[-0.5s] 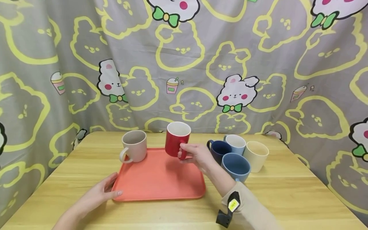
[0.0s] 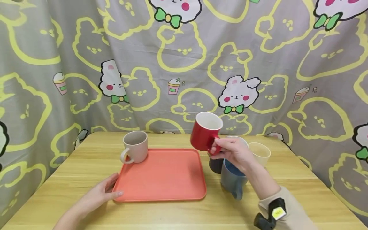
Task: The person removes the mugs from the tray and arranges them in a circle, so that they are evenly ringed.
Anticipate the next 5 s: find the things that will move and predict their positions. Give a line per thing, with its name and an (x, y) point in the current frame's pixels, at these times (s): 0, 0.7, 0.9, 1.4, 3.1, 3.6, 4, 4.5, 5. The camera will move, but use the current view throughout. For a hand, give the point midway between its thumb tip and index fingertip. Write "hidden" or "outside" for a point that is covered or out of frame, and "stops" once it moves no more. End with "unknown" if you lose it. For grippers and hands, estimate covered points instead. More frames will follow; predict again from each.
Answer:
red mug with white interior: (206, 132) (262, 137) (272, 145) (281, 162) (269, 176) stops
right hand: (215, 145) (277, 152) (290, 163) (300, 183) (296, 185) (282, 158) (241, 134) (179, 131) (141, 151)

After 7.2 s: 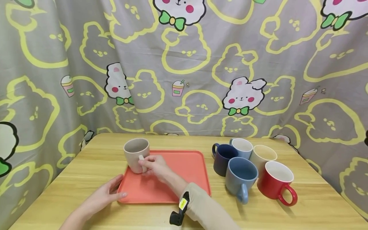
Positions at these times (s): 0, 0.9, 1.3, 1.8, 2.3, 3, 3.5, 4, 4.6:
gray-beige mug: (137, 155) (161, 153) (196, 143) (245, 142) (281, 162) (280, 186) (275, 193) (271, 197) (268, 194)
right hand: (138, 165) (173, 166) (212, 159) (265, 162) (305, 185) (306, 212) (296, 220) (289, 224) (280, 221)

